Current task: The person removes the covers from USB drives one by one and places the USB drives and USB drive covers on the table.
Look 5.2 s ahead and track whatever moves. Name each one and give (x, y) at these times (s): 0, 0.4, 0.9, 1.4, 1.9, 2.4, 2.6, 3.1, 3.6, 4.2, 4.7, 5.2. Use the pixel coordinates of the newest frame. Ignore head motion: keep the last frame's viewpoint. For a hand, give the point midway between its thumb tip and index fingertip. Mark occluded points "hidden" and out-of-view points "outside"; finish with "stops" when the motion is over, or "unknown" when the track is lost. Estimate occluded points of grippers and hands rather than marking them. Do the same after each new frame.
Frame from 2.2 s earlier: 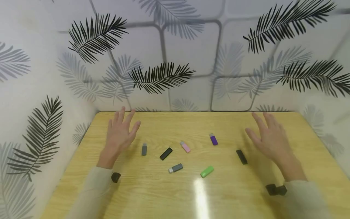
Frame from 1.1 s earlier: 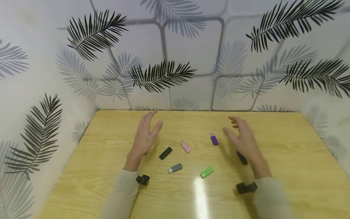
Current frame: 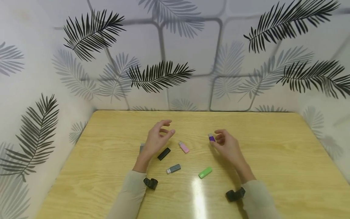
purple USB drive: (212, 139) (212, 140) (211, 140) (209, 142) (203, 141) (199, 142) (198, 142) (198, 141) (200, 141) stops
clear USB cap: (210, 135) (210, 135) (206, 136) (203, 140) (197, 139) (192, 140) stops
left hand: (174, 125) (179, 128) (185, 135) (188, 137) (191, 137) (192, 137) (193, 138) (193, 139) stops
right hand: (211, 135) (210, 138) (211, 140) (209, 141) (204, 140) (201, 141) stops

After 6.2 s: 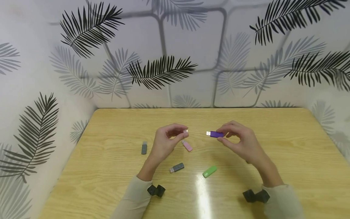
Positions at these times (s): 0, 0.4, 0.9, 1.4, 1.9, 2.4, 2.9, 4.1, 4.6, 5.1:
purple USB drive: (215, 134) (214, 136) (211, 136) (209, 134) (207, 131) (206, 126) (205, 122) (202, 118) stops
clear USB cap: (186, 131) (185, 132) (185, 133) (183, 132) (181, 130) (185, 124) (186, 118) stops
left hand: (188, 130) (187, 131) (187, 131) (185, 130) (183, 128) (187, 122) (188, 117) stops
right hand: (215, 135) (213, 135) (211, 135) (210, 134) (207, 131) (207, 125) (205, 122) (203, 117) stops

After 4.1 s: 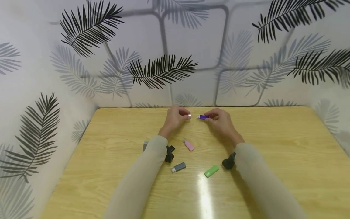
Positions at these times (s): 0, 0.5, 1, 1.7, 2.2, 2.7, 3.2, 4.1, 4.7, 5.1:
left hand: (190, 115) (190, 115) (190, 116) (190, 116) (189, 116) (188, 116) (188, 120) (179, 127) (167, 133) (160, 137)
right hand: (204, 116) (202, 117) (202, 117) (202, 116) (204, 117) (207, 116) (207, 118) (205, 121) (200, 125) (197, 127)

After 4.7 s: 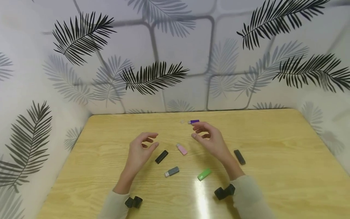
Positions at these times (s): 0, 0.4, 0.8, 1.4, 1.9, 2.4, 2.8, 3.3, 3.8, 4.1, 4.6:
gray USB drive: (139, 152) (139, 152) (139, 152) (139, 152) (141, 153) (145, 155) (151, 155) (159, 155) (165, 153) (170, 150) (181, 142)
clear USB cap: hidden hidden hidden (140, 148) (144, 150) (150, 152) (156, 152) (165, 152) (171, 151) (176, 148) (185, 139)
left hand: (160, 137) (153, 141) (146, 145) (143, 149) (143, 152) (147, 153) (153, 153) (160, 153) (166, 151) (171, 147) (180, 140)
right hand: (192, 129) (189, 131) (186, 133) (179, 137) (173, 142) (167, 147) (166, 149) (167, 150) (171, 149) (176, 146) (184, 138)

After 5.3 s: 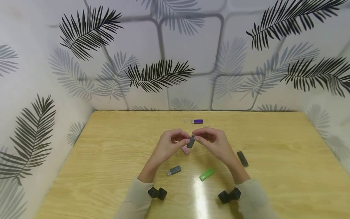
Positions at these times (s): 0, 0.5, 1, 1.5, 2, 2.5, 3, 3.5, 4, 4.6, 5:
gray USB drive: (191, 142) (189, 145) (186, 144) (186, 145) (186, 139) (189, 136) (191, 135) (192, 136) stops
clear USB cap: (193, 137) (190, 139) (188, 138) (187, 138) (184, 134) (184, 133) (184, 134) (185, 136) stops
left hand: (190, 137) (189, 137) (187, 137) (186, 137) (183, 133) (184, 131) (186, 132) (186, 135) stops
right hand: (194, 134) (191, 136) (190, 137) (189, 138) (188, 139) (191, 134) (192, 134) (192, 135) stops

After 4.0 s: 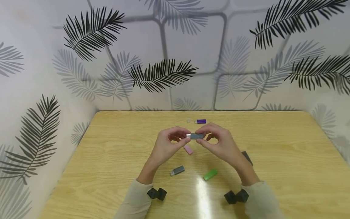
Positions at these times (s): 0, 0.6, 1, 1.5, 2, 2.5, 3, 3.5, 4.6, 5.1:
gray USB drive: (196, 136) (196, 137) (196, 137) (196, 138) (197, 138) (197, 139) (213, 130) (216, 128) (213, 132) (211, 132)
clear USB cap: (188, 136) (188, 136) (188, 137) (188, 137) (188, 138) (189, 138) (169, 128) (173, 130) (178, 135) (180, 134)
left hand: (190, 135) (190, 135) (190, 136) (189, 136) (189, 137) (190, 137) (172, 128) (175, 128) (179, 133) (182, 132)
right hand: (196, 135) (195, 136) (196, 136) (196, 136) (196, 137) (198, 137) (212, 130) (215, 128) (212, 131) (210, 131)

